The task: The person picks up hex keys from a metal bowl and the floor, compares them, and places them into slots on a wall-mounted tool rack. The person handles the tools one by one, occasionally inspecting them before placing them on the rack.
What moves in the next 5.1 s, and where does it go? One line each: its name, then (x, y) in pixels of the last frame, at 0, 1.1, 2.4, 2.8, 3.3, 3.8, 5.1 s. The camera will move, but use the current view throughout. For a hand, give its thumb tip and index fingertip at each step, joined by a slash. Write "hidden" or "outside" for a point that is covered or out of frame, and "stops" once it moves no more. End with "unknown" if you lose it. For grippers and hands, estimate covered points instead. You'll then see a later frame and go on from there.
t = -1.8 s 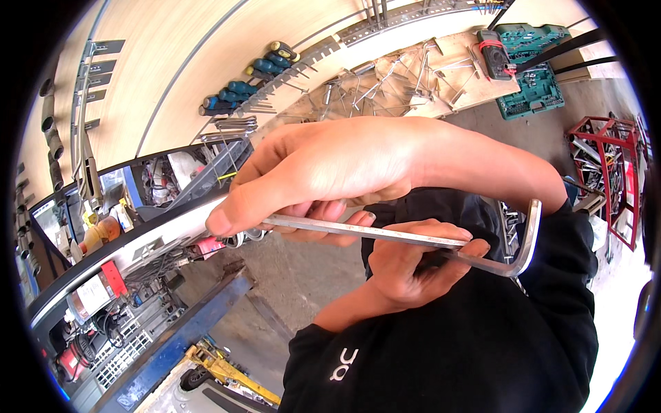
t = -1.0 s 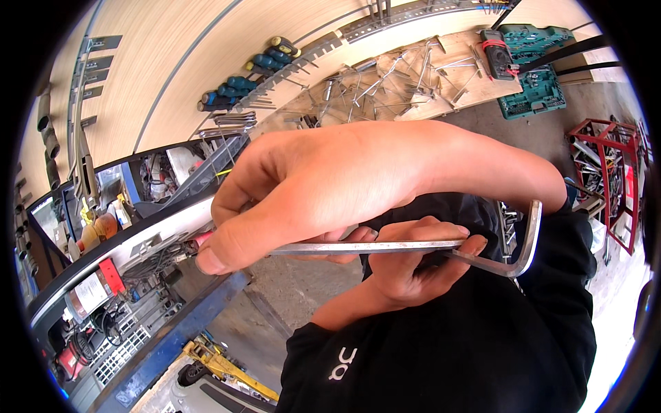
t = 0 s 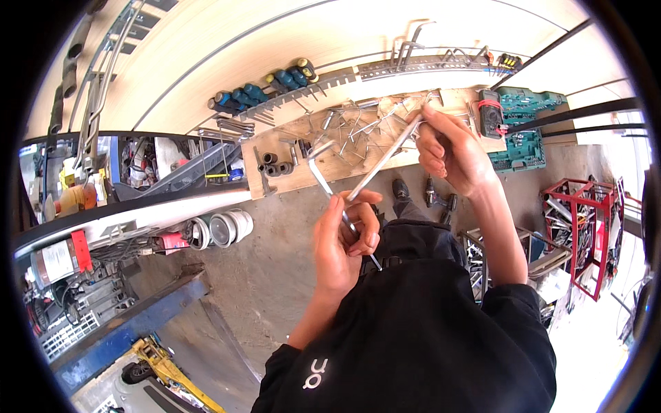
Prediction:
long silver hex key: (387, 156) (433, 99) (398, 59) (395, 57) (398, 55) (398, 55) (390, 52)
large silver hex key: (340, 210) (337, 220) (323, 232) (322, 232) (329, 229) (388, 206) (430, 209)
left hand: (330, 197)/(375, 196) (332, 210)/(353, 197) (318, 220)/(330, 210) (317, 221)/(327, 212) (327, 219)/(335, 211) (389, 215)/(396, 214) (369, 48)/(368, 47)
right hand: (430, 106)/(425, 137) (444, 78)/(431, 79) (392, 65)/(394, 58) (384, 56)/(383, 59) (392, 113)/(392, 108) (401, 178)/(384, 183) (467, 202)/(455, 196)

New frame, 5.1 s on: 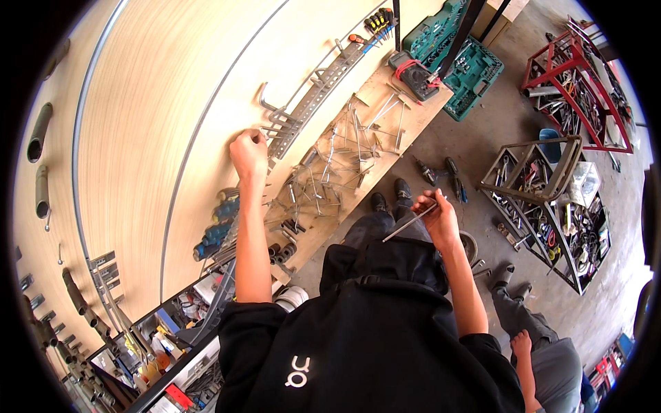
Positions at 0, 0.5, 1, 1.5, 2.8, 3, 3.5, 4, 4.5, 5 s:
long silver hex key: (271, 131) (268, 130) (269, 136) (269, 141) (314, 172) stops
large silver hex key: (410, 222) (413, 221) (412, 221) (414, 224) (421, 300) (432, 282) (434, 249) stops
slim silver hex key: hidden hidden hidden hidden hidden hidden hidden hidden (451, 257) (429, 276)
left hand: (259, 135)/(258, 134) (263, 131)/(262, 131) (269, 138)/(265, 141) (272, 144)/(262, 137) (396, 309)/(397, 303) (403, 292)/(403, 287) (402, 285)/(400, 280) (407, 286)/(406, 281) (417, 283)/(416, 277) (434, 266)/(434, 269)
right hand: (440, 190)/(426, 194) (442, 190)/(428, 193) (442, 190)/(429, 195) (443, 194)/(431, 199) (412, 301)/(410, 299) (427, 287)/(425, 287) (425, 252)/(427, 252) (450, 254)/(448, 258) (445, 256)/(443, 259) (426, 283)/(423, 282)

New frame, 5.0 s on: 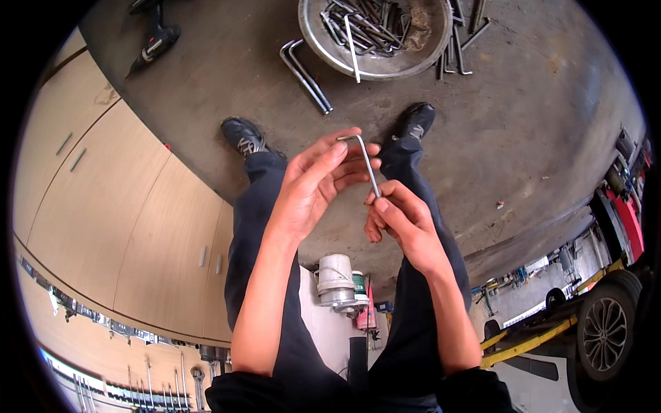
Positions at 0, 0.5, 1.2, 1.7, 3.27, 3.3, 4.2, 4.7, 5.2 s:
slim silver hex key: (369, 168) (343, 162) (342, 156) (326, 182) (383, 302) (385, 316) (121, 396) (115, 391) (110, 395)
left hand: (336, 143)/(357, 131) (301, 139)/(328, 129) (297, 132)/(328, 108) (345, 146)/(358, 127) (387, 283)/(386, 275) (387, 299)/(387, 290) (114, 391)/(115, 390) (110, 385)/(109, 384) (111, 391)/(106, 389)
right hand: (380, 200)/(371, 203) (373, 194)/(367, 191) (378, 188)/(366, 183) (359, 186)/(343, 198) (397, 268)/(402, 266) (398, 281)/(401, 280) outside unknown

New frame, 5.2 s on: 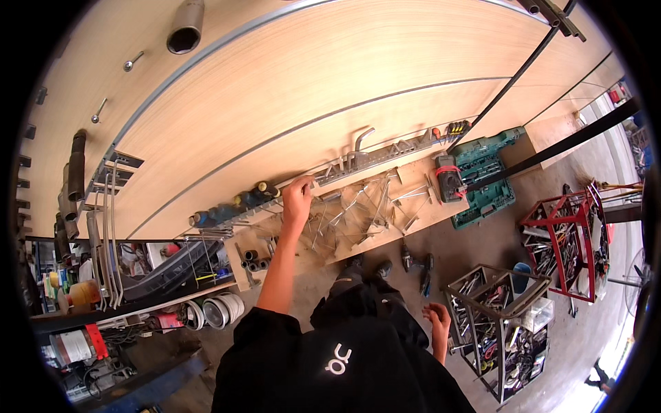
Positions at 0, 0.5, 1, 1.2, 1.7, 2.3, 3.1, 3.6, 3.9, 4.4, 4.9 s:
slim silver hex key: (309, 183) (319, 175) (329, 169) (326, 171) (322, 171) hidden hidden hidden hidden hidden hidden
left hand: (307, 183)/(310, 176) (312, 176)/(323, 166) (318, 178)/(320, 176) (315, 179)/(321, 176) (318, 192)/(317, 169) (322, 192)/(318, 173) (339, 372)/(343, 371) (372, 370)/(373, 367) (372, 366)/(371, 363) (347, 382)/(351, 380) (358, 381)/(358, 374)
right hand: (433, 311)/(432, 304) (432, 310)/(437, 300) (431, 312)/(436, 303) (434, 314)/(439, 305) (428, 317)/(433, 308) (366, 362)/(369, 359) (299, 401)/(299, 399) (303, 402)/(302, 400) (344, 396)/(341, 395) (391, 338)/(391, 336) (389, 328)/(391, 329)

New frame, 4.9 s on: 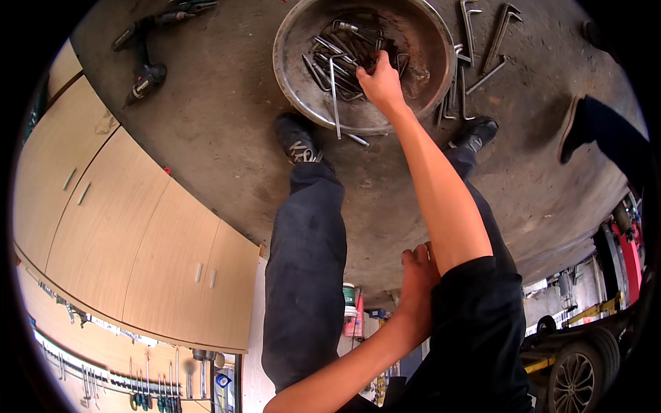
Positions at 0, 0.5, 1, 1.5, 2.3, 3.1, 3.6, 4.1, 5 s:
short steel hex key: hidden hidden (363, 64) (369, 77) (381, 80) (381, 80) hidden hidden hidden
thin dark hex key: hidden hidden hidden hidden (403, 67) (406, 46) (388, 44) stops
left hand: (459, 283)/(448, 257) (436, 279)/(436, 251) (438, 281)/(437, 256) (433, 279)/(436, 254) (429, 277)/(431, 244) (445, 265)/(446, 243) (441, 275)/(443, 250) (449, 270)/(453, 241) (435, 296)/(438, 253)
right hand: (362, 68)/(375, 56) (352, 65)/(365, 58) (365, 62)/(369, 62) (382, 83)/(383, 81) (397, 77)/(407, 78) (396, 55)/(404, 58) (374, 96)/(384, 89) (381, 76)/(391, 71) (387, 78)/(396, 73)

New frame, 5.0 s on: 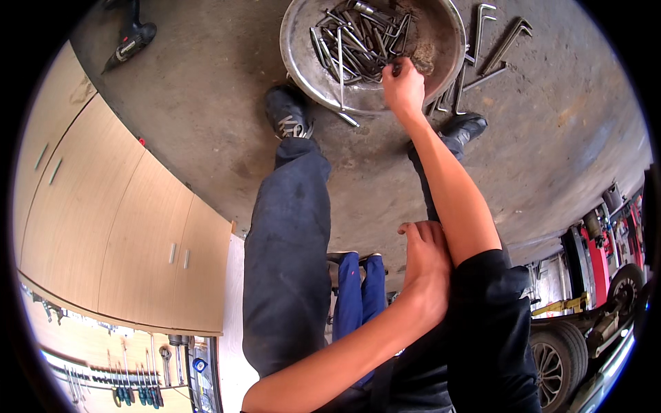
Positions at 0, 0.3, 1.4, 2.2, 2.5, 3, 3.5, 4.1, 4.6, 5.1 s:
left hand: (423, 280)/(427, 239) (429, 265)/(428, 234) (431, 264)/(431, 235) (428, 254)/(425, 235) (425, 262)/(426, 232) (422, 258)/(423, 227) (412, 258)/(411, 228) (419, 261)/(421, 225) (433, 248)/(434, 222) (437, 233)/(437, 214)
right hand: (387, 63)/(396, 60) (376, 63)/(385, 56) (382, 80)/(379, 78) (386, 91)/(390, 69) (369, 70)/(400, 51) (375, 76)/(392, 60) (364, 64)/(393, 49) (367, 53)/(388, 40) (393, 52)/(391, 19) (394, 49)/(399, 22)

